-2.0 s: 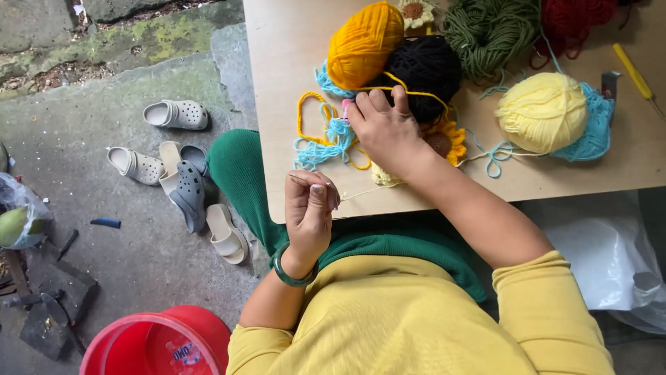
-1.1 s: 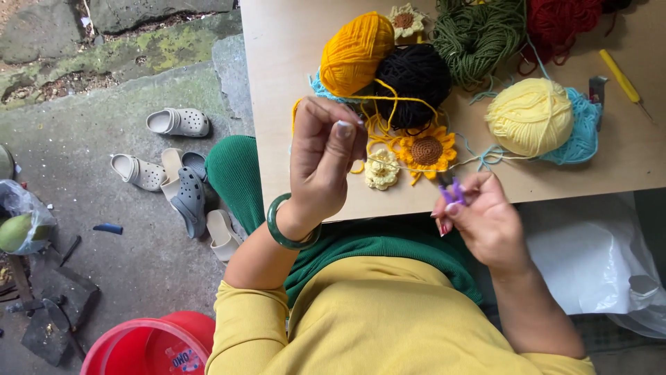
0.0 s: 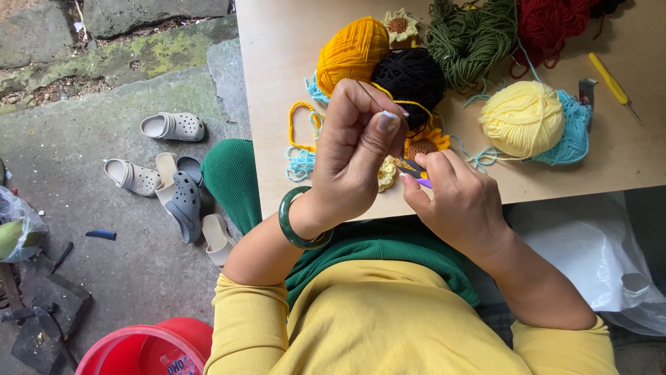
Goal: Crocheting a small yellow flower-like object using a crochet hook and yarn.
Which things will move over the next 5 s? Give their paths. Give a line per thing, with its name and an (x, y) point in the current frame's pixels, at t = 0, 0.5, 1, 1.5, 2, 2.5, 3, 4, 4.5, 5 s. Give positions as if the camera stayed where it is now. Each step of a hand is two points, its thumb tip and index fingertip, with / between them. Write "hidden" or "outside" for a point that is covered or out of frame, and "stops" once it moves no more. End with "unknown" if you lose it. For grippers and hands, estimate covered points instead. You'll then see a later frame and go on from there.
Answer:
pale yellow crocheted flower: (387, 173) (387, 173) (387, 173) (387, 173) (387, 173) (377, 161) (387, 179) (402, 220) (396, 220) (401, 198)
purple thread snips: (416, 175) (409, 176) (468, 160) (506, 129) (522, 137) stops
pale yellow yarn ball: (522, 119) (522, 119) (522, 119) (551, 81) stops
light blue yarn skein: (571, 134) (571, 134) (571, 134) (586, 123) stops
needle threaded with pale yellow yarn: (373, 98) (373, 104) (362, 168) (365, 198) (417, 225) (573, 209) (402, 192) (411, 204) (402, 199) (408, 197)
left hand: (387, 114)/(397, 112) (389, 124)/(397, 120) (351, 162)/(359, 164) (361, 196)/(364, 199) (411, 231)/(417, 232) (389, 177)/(373, 163) (386, 184)/(384, 165) (402, 206)/(406, 199) (399, 200)/(404, 190) (401, 202)/(406, 194)
right hand: (407, 171)/(421, 163) (402, 173)/(415, 173) (461, 162)/(475, 152) (504, 132)/(510, 120) (447, 216)/(450, 218) (573, 201)/(590, 205) (404, 194)/(398, 186) (410, 206)/(408, 202) (410, 197)/(397, 201) (413, 191)/(401, 192)

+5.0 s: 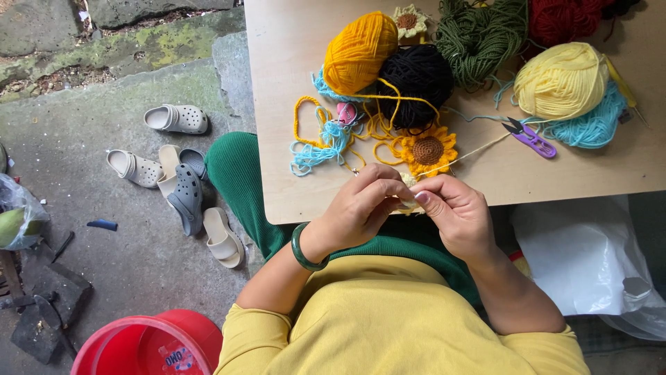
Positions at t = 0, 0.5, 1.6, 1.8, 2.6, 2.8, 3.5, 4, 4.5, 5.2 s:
pale yellow crocheted flower: (408, 196) (411, 196) (406, 201) (397, 207) (405, 215) (407, 218) (411, 218) (410, 217) (409, 217) (414, 214)
needle threaded with pale yellow yarn: (412, 196) (415, 203) (435, 183) (421, 194) (412, 195) (413, 195) (416, 194) (417, 194) stops
left hand: (405, 200)/(410, 192) (403, 202)/(407, 197) (385, 186)/(393, 166) (384, 179)/(397, 167) (393, 194)/(403, 185) (396, 194)/(407, 186) (403, 192)/(414, 184) (405, 197)/(417, 183) (406, 198)/(415, 184) (408, 203)/(420, 186)
right hand: (418, 190)/(406, 190) (415, 208)/(413, 193) (450, 189)/(442, 180) (438, 186)/(430, 184) (428, 187)/(421, 189) (429, 188)/(422, 192) (430, 186)/(425, 194) (427, 187)/(422, 192) (425, 188)/(420, 191) (426, 189)/(433, 174)

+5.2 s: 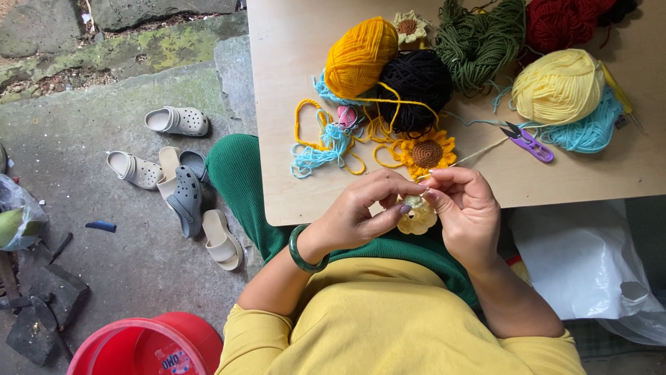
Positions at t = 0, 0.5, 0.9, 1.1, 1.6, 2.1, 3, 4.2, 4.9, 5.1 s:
pale yellow crocheted flower: (415, 215) (417, 194) (413, 199) (422, 203) (401, 187) (403, 182) (399, 179) (396, 181) (385, 168) (380, 165)
needle threaded with pale yellow yarn: (423, 194) (409, 212) (410, 224) (413, 229) (409, 223) (414, 220) (417, 194) (423, 202) (402, 225) (397, 230)
left hand: (409, 205)/(421, 188) (406, 208)/(414, 192) (405, 217)/(408, 208) (413, 216)/(414, 210) (390, 211)/(390, 206) (387, 199)/(391, 193) (409, 210)/(409, 212) (394, 204)/(401, 203) (375, 186)/(376, 180) (370, 183)/(372, 177)
right hand: (427, 191)/(434, 176) (422, 212)/(409, 220) (415, 261)/(423, 254) (414, 267)/(421, 261) (452, 275)/(457, 274) (453, 275)/(458, 268) (421, 196)/(413, 183) (467, 192)/(468, 156) (420, 271)/(443, 233) (414, 282)/(431, 244)

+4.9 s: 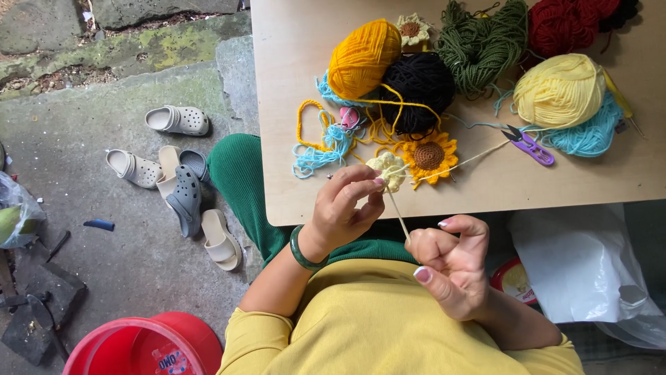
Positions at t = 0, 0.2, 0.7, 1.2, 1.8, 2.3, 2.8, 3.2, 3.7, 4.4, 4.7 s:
pale yellow crocheted flower: (387, 170) (382, 167) (379, 163) (398, 186) (400, 199) (398, 183) (385, 170) (388, 172) (391, 176) (393, 183) (394, 193)
needle threaded with pale yellow yarn: (404, 227) (399, 231) (396, 238) (422, 188) (415, 185) (425, 188) (426, 226) (418, 255) (417, 277) (405, 190) (406, 189)
left hand: (377, 188)/(378, 182) (372, 184)/(374, 179) (369, 181)/(371, 175) (387, 201)/(394, 203) (391, 208)/(407, 204) (381, 193)/(396, 182) (369, 181)/(373, 170) (368, 184)/(375, 173) (365, 193)/(377, 181) (400, 213)/(403, 215) (396, 212)/(406, 215)
right hand: (421, 273)/(444, 235) (416, 284)/(432, 246) (413, 296)/(418, 260) (427, 189)/(422, 157) (418, 178)/(417, 174) (457, 182)/(435, 168) (479, 294)/(454, 282) (460, 337)/(426, 332) (437, 359)/(423, 356) (401, 192)/(397, 196) (409, 182)/(403, 188)

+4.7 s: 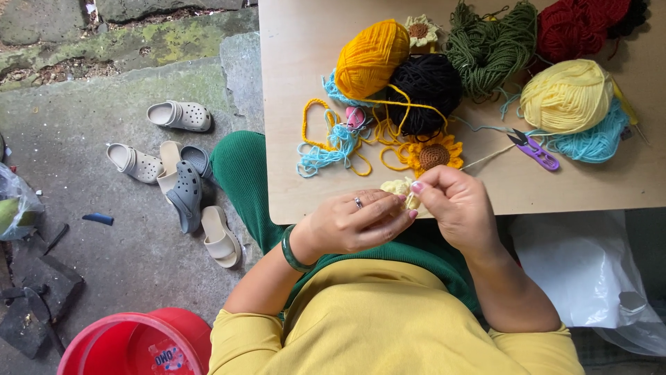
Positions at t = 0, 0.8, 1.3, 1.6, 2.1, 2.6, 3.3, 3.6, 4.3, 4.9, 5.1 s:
pale yellow crocheted flower: (402, 194) (416, 223) (403, 222) (410, 226) (402, 198) (401, 189) (391, 184) (391, 184) (396, 204) stops
needle threaded with pale yellow yarn: (413, 190) (417, 173) (401, 199) (411, 177) (418, 191) (405, 196) (400, 250) (431, 211) (430, 213) (405, 193) (406, 193)
left hand: (404, 213)/(414, 217) (399, 215)/(414, 213) (387, 212)/(400, 210) (398, 216)/(411, 215) (393, 199)/(398, 184) (390, 192)/(398, 177) (380, 189)/(386, 172) (380, 187)/(386, 173) (389, 202)/(397, 186) (389, 199)/(403, 187) (389, 198)/(399, 175)
right hand: (416, 183)/(410, 189) (425, 155)/(419, 165) (403, 197)/(394, 195) (418, 165)/(414, 166) (437, 167)/(424, 154) (390, 205)/(409, 197) (404, 254)/(395, 221) (463, 232)/(451, 237) (409, 223)/(429, 177) (402, 199)/(407, 196) (407, 197)/(410, 198)

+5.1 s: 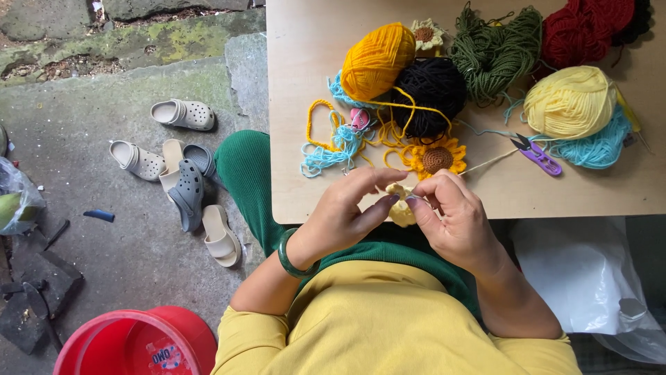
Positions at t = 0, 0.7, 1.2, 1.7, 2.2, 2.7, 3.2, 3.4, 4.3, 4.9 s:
pale yellow crocheted flower: (402, 205) (396, 210) (411, 209) (408, 211) (407, 197) (402, 183) (399, 172) (404, 179) (402, 205) (409, 192)
needle threaded with pale yellow yarn: (410, 194) (416, 198) (436, 215) (429, 219) (424, 215) (420, 211) (419, 193) (424, 191) (402, 197) (417, 177)
left hand: (393, 198)/(404, 175) (397, 206)/(412, 193) (400, 210)/(412, 211) (397, 210)/(407, 215) (397, 208)/(397, 204) (396, 207)/(380, 164) (393, 201)/(371, 167) (392, 200)/(377, 173) (398, 203)/(408, 185) (391, 207)/(397, 178)
right hand: (411, 198)/(414, 198) (418, 204)/(412, 196) (414, 222)/(421, 185) (408, 221)/(410, 200) (410, 222)/(413, 203) (405, 210)/(405, 187) (443, 199)/(423, 191) (420, 200)/(435, 163) (409, 203)/(402, 200) (421, 172)/(414, 179)

